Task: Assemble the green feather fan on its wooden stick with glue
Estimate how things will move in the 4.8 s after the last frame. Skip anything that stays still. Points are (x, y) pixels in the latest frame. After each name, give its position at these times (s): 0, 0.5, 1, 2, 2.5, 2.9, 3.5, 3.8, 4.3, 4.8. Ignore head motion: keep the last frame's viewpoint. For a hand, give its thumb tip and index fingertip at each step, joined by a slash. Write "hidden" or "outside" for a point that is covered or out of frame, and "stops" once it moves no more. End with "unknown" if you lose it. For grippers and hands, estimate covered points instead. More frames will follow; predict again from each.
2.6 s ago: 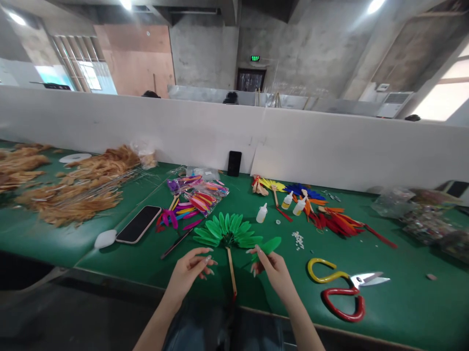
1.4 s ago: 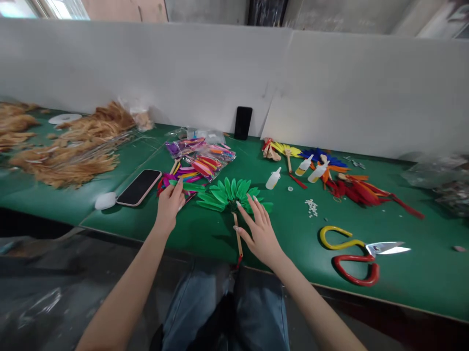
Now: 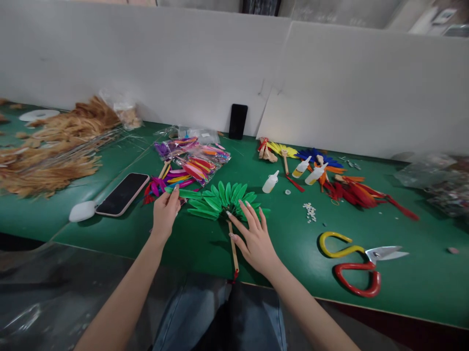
green feather: (188, 194) (188, 192) (206, 187) (175, 218) (180, 218) (178, 219) (178, 220) (185, 193) (213, 184) (219, 190)
left hand: (181, 189)/(171, 207) (181, 187)/(170, 204) (201, 178)/(192, 186) (167, 212)/(164, 232) (171, 213)/(168, 233) (170, 212)/(167, 231) (168, 214)/(166, 233) (178, 188)/(174, 205) (217, 176)/(200, 180) (221, 183)/(206, 185)

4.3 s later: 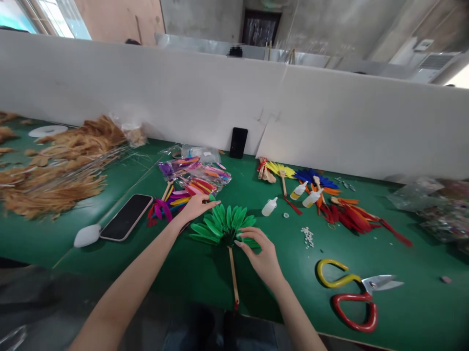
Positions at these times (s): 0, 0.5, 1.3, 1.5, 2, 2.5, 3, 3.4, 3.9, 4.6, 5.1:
left hand: (220, 203)/(204, 206) (224, 208)/(209, 211) (223, 208)/(217, 207) (221, 205)/(217, 207) (216, 198)/(215, 200) (217, 204)/(215, 207) (219, 202)/(216, 207) (218, 201)/(216, 205) (198, 191)/(197, 193) (202, 270)/(204, 267) (220, 262)/(220, 261)
right hand: (242, 242)/(240, 240) (245, 239)/(243, 237) (229, 257)/(226, 234) stops

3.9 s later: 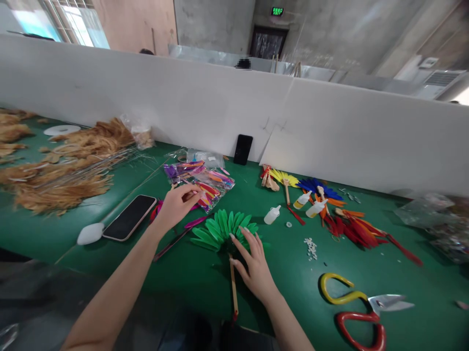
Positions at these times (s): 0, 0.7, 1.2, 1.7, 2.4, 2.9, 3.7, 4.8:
left hand: (202, 195)/(201, 196) (202, 276)/(204, 272) (221, 267)/(221, 267) (225, 242)/(228, 248) (231, 266)/(232, 238) (219, 209)/(221, 194) (221, 206)/(222, 194) (234, 205)/(234, 190)
right hand: (235, 258)/(232, 237) (257, 271)/(257, 264) (261, 271)/(259, 267) (262, 271)/(257, 271) (258, 269)/(254, 272) (258, 269)/(253, 269) (264, 265)/(256, 266) (228, 227)/(231, 233)

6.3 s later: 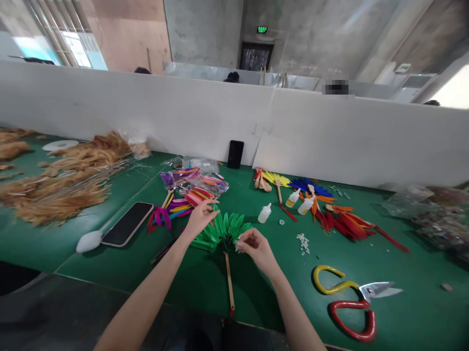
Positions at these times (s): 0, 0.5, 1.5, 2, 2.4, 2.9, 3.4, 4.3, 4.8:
green feather: (218, 218) (213, 217) (214, 219) (213, 218) (213, 218) (213, 218) (215, 219) (213, 216) (208, 213)
left hand: (220, 211)/(218, 204) (214, 210)/(212, 204) (214, 211)/(212, 205) (215, 211)/(212, 205) (216, 212)/(212, 206) (215, 211)/(212, 206) (217, 212)/(213, 206) (213, 210)/(210, 204) (207, 206)/(202, 201)
right hand: (240, 241)/(243, 243) (242, 239)/(239, 245) (239, 241)/(241, 249) (240, 241)/(241, 248) (238, 243)/(242, 248) (241, 240)/(243, 246) (236, 248)/(232, 230) (231, 260)/(229, 238) (228, 262)/(225, 240)

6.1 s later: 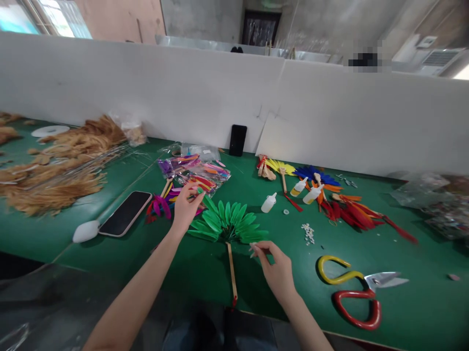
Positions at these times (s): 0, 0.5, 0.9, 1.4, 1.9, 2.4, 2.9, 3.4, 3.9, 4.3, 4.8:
green feather: (208, 202) (199, 202) (188, 201) (193, 201) (216, 210) stops
left hand: (206, 193)/(200, 185) (196, 193)/(188, 184) (182, 193)/(169, 185) (189, 192)/(178, 184) (219, 201)/(215, 192) (218, 203)/(215, 193) (225, 245)/(228, 221) (228, 259)/(225, 226) (218, 234)/(214, 208) (216, 198)/(214, 178) (219, 198)/(214, 176)
right hand: (257, 248)/(253, 248) (243, 250)/(238, 239) (221, 248)/(218, 229) (234, 239)/(230, 225) (235, 254)/(233, 230) (229, 258)/(226, 234) stops

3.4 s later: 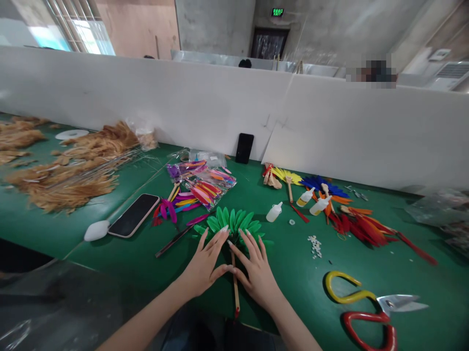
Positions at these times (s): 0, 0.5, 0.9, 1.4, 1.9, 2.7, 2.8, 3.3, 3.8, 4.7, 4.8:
left hand: (232, 267)/(230, 233) (223, 241)/(220, 214) (222, 204)/(221, 184) (225, 204)/(221, 183) (223, 200)/(222, 185) (235, 280)/(231, 241) (235, 280)/(232, 241) (235, 280)/(234, 241) (235, 281)/(234, 240) (189, 254)/(221, 239) (186, 255)/(220, 240)

